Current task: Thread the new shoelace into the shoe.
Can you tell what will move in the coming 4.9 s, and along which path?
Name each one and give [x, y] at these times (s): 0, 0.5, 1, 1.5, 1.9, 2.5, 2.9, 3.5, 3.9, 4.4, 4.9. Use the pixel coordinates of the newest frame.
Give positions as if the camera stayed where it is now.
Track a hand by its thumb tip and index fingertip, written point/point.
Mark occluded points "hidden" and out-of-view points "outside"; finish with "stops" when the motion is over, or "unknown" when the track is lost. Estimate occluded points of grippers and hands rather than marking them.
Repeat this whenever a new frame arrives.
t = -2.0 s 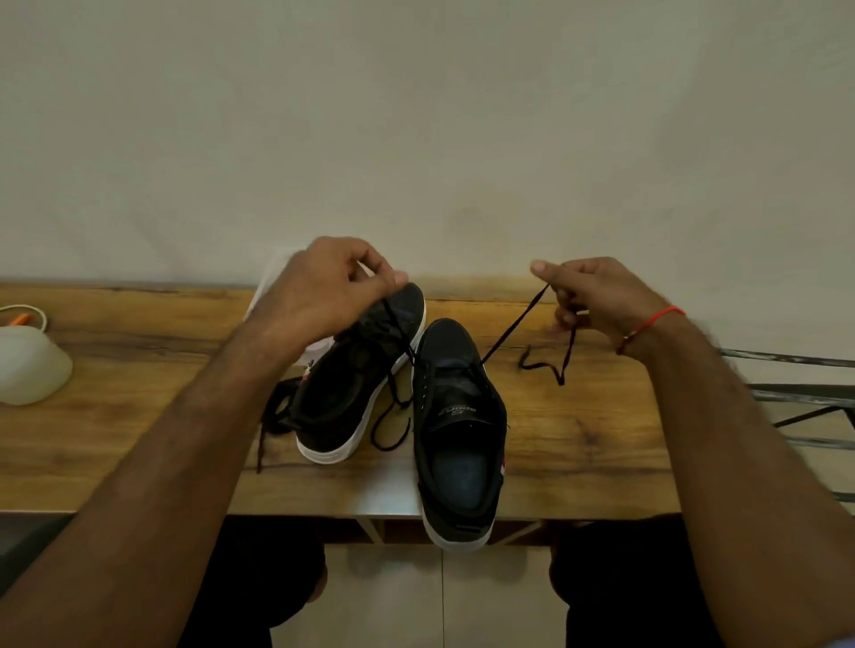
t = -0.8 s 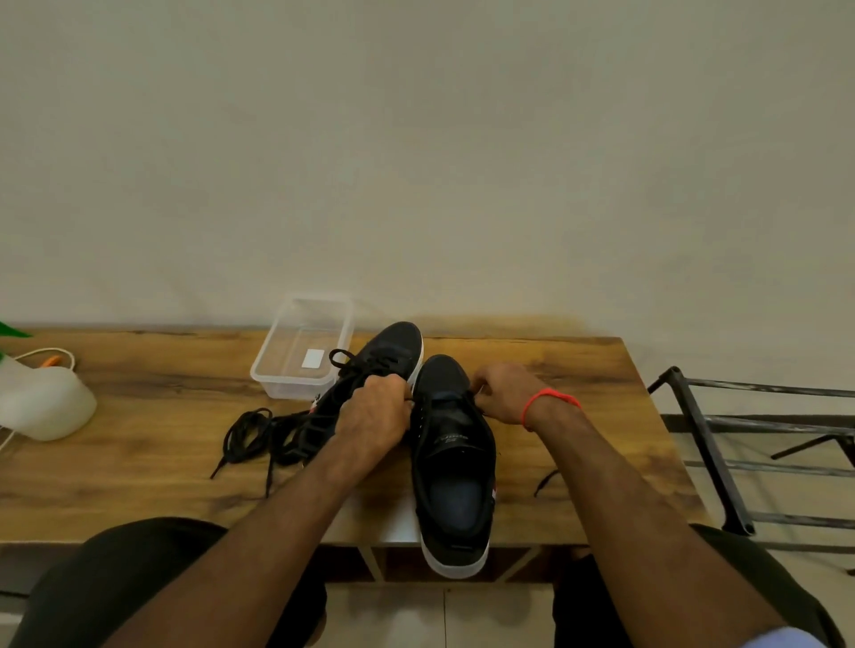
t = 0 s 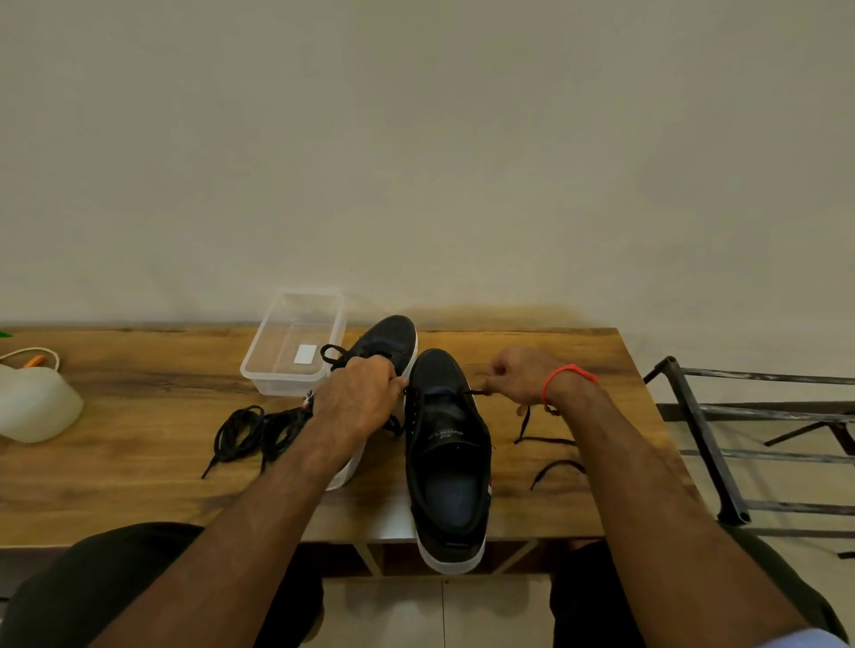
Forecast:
black shoelace: [461, 391] [470, 385] [492, 318] [535, 208] [587, 159] [575, 113] [564, 101] [549, 97] [542, 102] [534, 105] [535, 96]
left hand: [407, 370]/[389, 389] [401, 309]/[403, 341] [416, 168]/[427, 219] outside unknown
right hand: [479, 380]/[493, 396] [478, 315]/[495, 346] [511, 176]/[517, 224] outside outside outside outside outside outside outside outside

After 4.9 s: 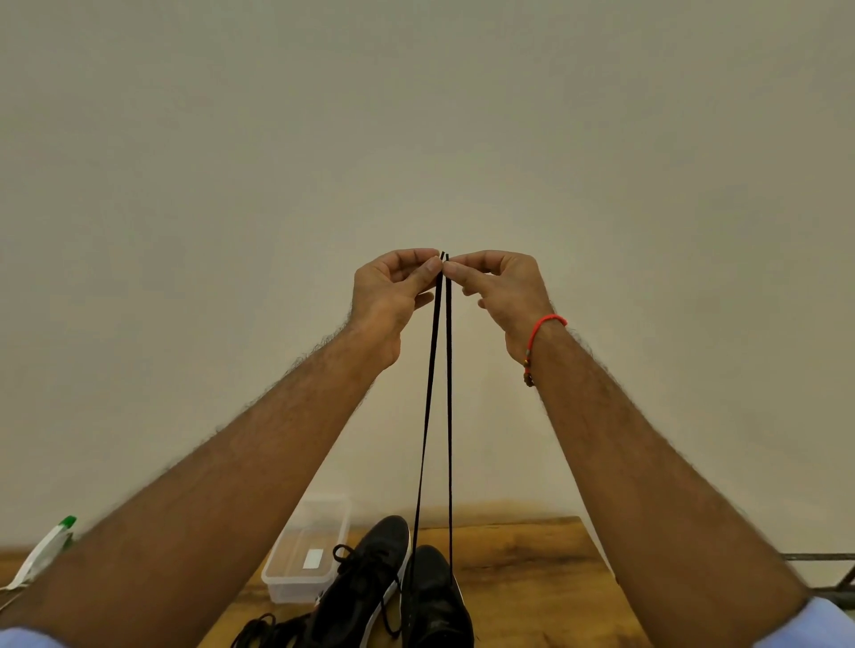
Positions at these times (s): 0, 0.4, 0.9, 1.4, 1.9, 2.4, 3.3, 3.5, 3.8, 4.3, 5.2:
black shoelace: [449, 408] [448, 410] [447, 411] [449, 409] [471, 520] [418, 583] [408, 570] [419, 569] [408, 583] [411, 589] [398, 600]
black sneaker with white sole: [436, 604] [436, 604] [436, 604] [436, 604] [436, 604] [436, 604] [436, 604] [436, 604] [436, 604] [421, 613] [427, 628]
left hand: [437, 266]/[434, 259] [439, 260]/[434, 251] [438, 260]/[431, 253] [428, 263]/[427, 254] [401, 410]/[416, 415] [406, 544]/[413, 540] [401, 536]/[406, 528] [424, 551]/[429, 553] [355, 527]/[346, 507] [404, 587]/[398, 609] [394, 588]/[400, 604]
right hand: [445, 262]/[449, 264] [447, 260]/[451, 261] [445, 261]/[449, 262] [447, 266]/[450, 266] [443, 404]/[442, 406] [435, 536]/[436, 534] [413, 530]/[406, 536] [418, 527]/[412, 533] [431, 548]/[425, 544] [421, 581]/[417, 578] [407, 590]/[405, 595]

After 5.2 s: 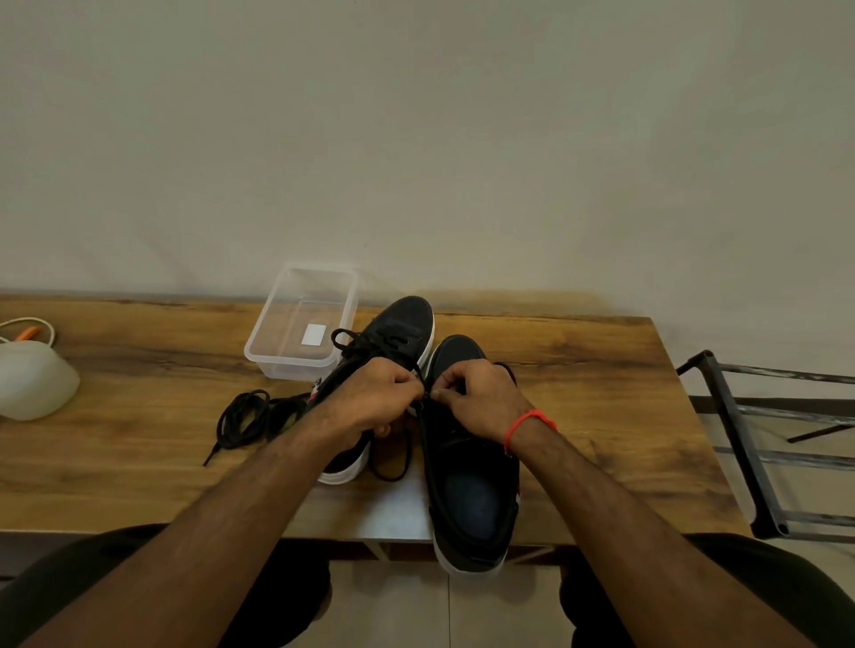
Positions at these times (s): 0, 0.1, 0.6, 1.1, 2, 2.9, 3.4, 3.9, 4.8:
black shoelace: [422, 398] [421, 399] [424, 398] [412, 374] [414, 378] [406, 391] [430, 395] [458, 375] [427, 401]
left hand: [417, 386]/[425, 405] [416, 379]/[420, 402] [419, 392]/[424, 395] [369, 288]/[382, 300] [390, 263]/[409, 257] [342, 271]/[371, 235] [443, 327]/[458, 328] [458, 357]/[451, 323] [434, 330]/[441, 317]
right hand: [433, 388]/[431, 393] [434, 387]/[432, 393] [433, 390]/[430, 397] [434, 349]/[424, 344] [437, 348]/[422, 333] [372, 517]/[400, 516] [485, 331]/[478, 359] [459, 344]/[453, 345] [480, 362]/[488, 363]

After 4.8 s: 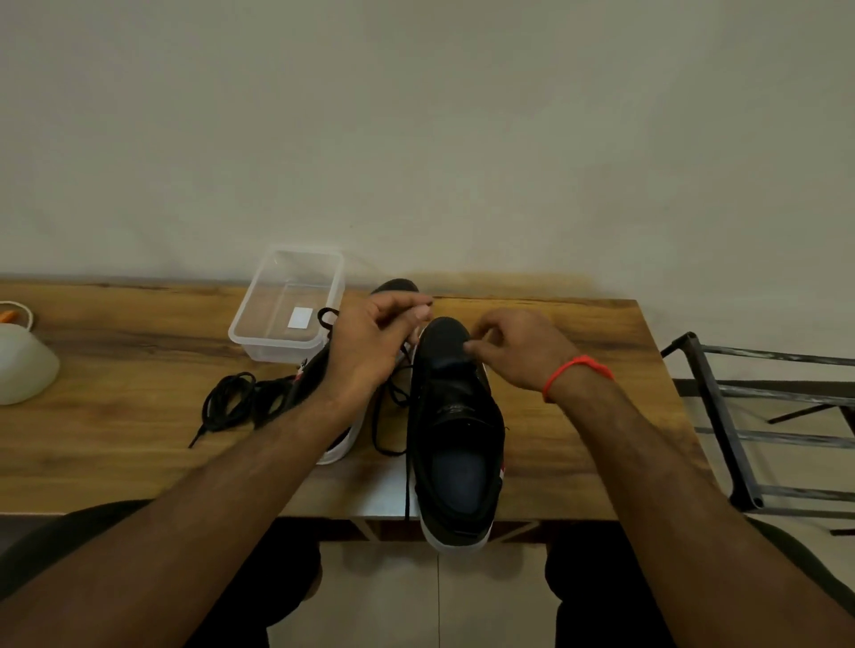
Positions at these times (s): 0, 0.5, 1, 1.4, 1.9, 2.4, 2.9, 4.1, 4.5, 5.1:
black shoelace: [412, 381] [465, 380] [472, 379] [478, 378] [473, 371] [449, 373] stops
left hand: [418, 310]/[425, 297] [468, 374]/[468, 365] [469, 369]/[469, 367] [478, 374]/[474, 368] [465, 374]/[467, 356] [414, 354]/[414, 362] [411, 374]/[407, 386] [408, 371]/[401, 374] [424, 373]/[424, 375] [417, 373]/[410, 376]
right hand: [464, 342]/[472, 343] [491, 371]/[490, 379] [488, 369]/[485, 378] [490, 365]/[485, 379] [500, 348]/[496, 356] [496, 396]/[493, 393] [508, 383]/[504, 360] [519, 385]/[520, 388] [480, 374]/[484, 379] [498, 373]/[497, 381]

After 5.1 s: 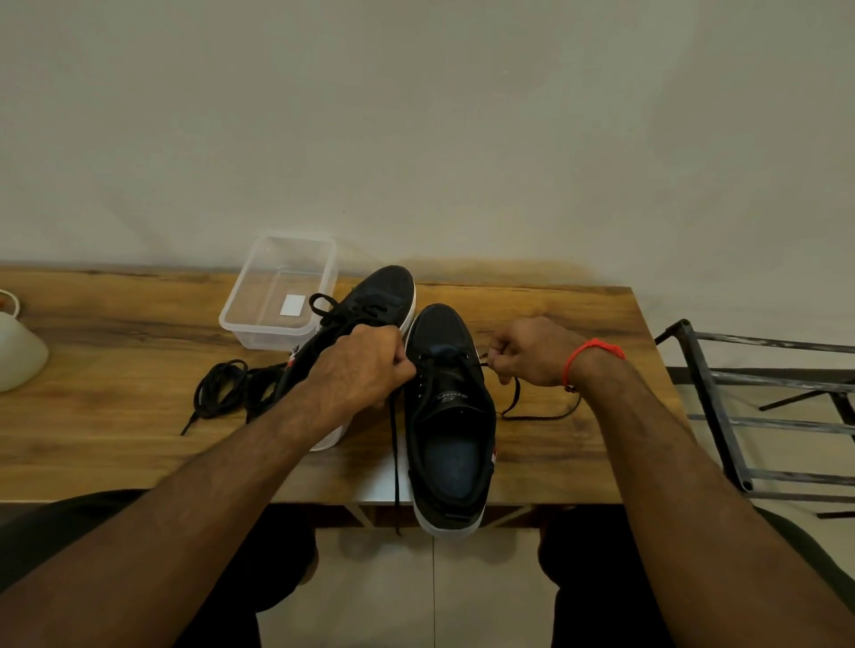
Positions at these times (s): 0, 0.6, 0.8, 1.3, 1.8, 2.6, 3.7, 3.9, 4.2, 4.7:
black shoelace: [446, 363] [443, 355] [447, 351] [458, 348] [576, 205] [624, 72] [608, 37] [605, 38] [634, 237] [463, 371]
left hand: [412, 360]/[404, 363] [381, 267]/[400, 267] [366, 258]/[412, 237] [400, 99]/[422, 90] outside unknown
right hand: [492, 359]/[492, 368] [545, 247]/[524, 236] [551, 230]/[540, 189] [607, 62]/[572, 58] outside unknown

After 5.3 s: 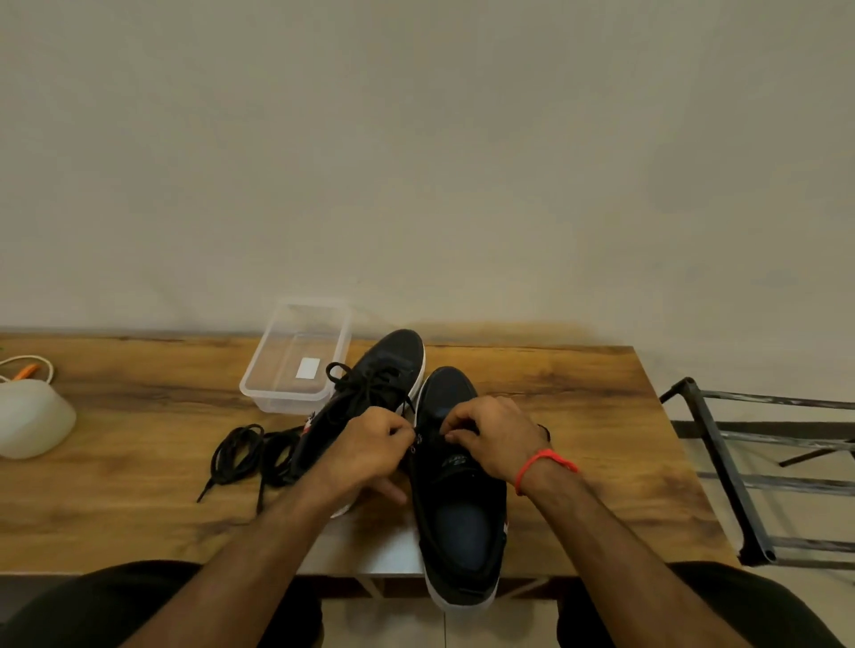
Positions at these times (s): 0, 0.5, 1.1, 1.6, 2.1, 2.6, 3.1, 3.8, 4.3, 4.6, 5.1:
black shoelace: [430, 430] [420, 430] [418, 433] [395, 405] [406, 421] [401, 450] [408, 452] [441, 434] [475, 433] [482, 434] [489, 431]
left hand: [408, 431]/[414, 457] [408, 433]/[422, 443] [411, 433]/[420, 433] [316, 313]/[334, 315] [418, 384]/[424, 401] [384, 463]/[370, 490] [406, 434]/[404, 426] [456, 401]/[460, 389] [473, 427]/[471, 424] [486, 432]/[476, 426] [485, 425]/[478, 414]
right hand: [445, 432]/[439, 431] [427, 430]/[429, 433] [420, 431]/[428, 425] [415, 421]/[417, 424] [426, 377]/[416, 386] [420, 422]/[404, 424] [450, 419]/[415, 431] [471, 432]/[492, 441] [491, 423]/[490, 436] [488, 421]/[486, 435] [505, 411]/[500, 422]

